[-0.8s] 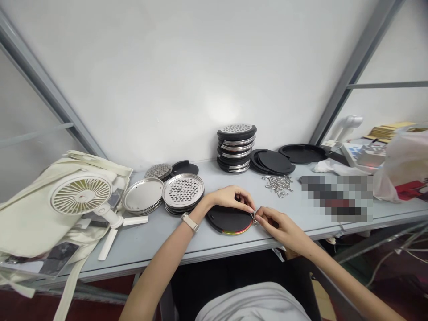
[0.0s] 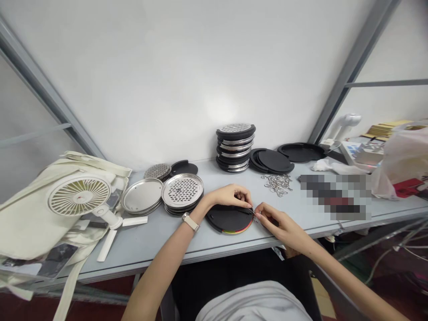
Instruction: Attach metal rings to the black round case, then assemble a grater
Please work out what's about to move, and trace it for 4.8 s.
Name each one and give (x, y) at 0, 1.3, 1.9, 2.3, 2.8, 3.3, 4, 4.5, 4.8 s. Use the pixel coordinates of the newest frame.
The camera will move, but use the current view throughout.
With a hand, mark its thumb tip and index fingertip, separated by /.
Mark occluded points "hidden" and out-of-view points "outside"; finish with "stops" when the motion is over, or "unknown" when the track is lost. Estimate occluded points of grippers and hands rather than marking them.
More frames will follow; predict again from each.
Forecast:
left hand: (253, 209)/(251, 208) (249, 217)/(255, 208) stops

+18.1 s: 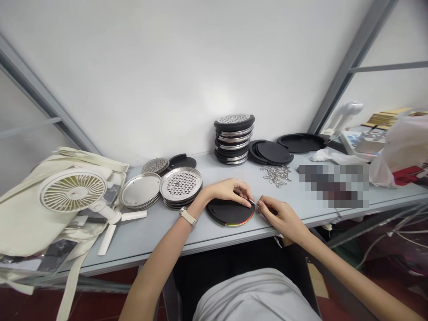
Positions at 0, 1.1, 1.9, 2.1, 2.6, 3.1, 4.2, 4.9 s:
right hand: (259, 203)/(262, 214) (258, 202)/(261, 211) (258, 202)/(258, 204) (257, 203)/(257, 204) (258, 204)/(259, 208) (257, 204)/(259, 209) (257, 204)/(259, 210) (257, 205)/(262, 212)

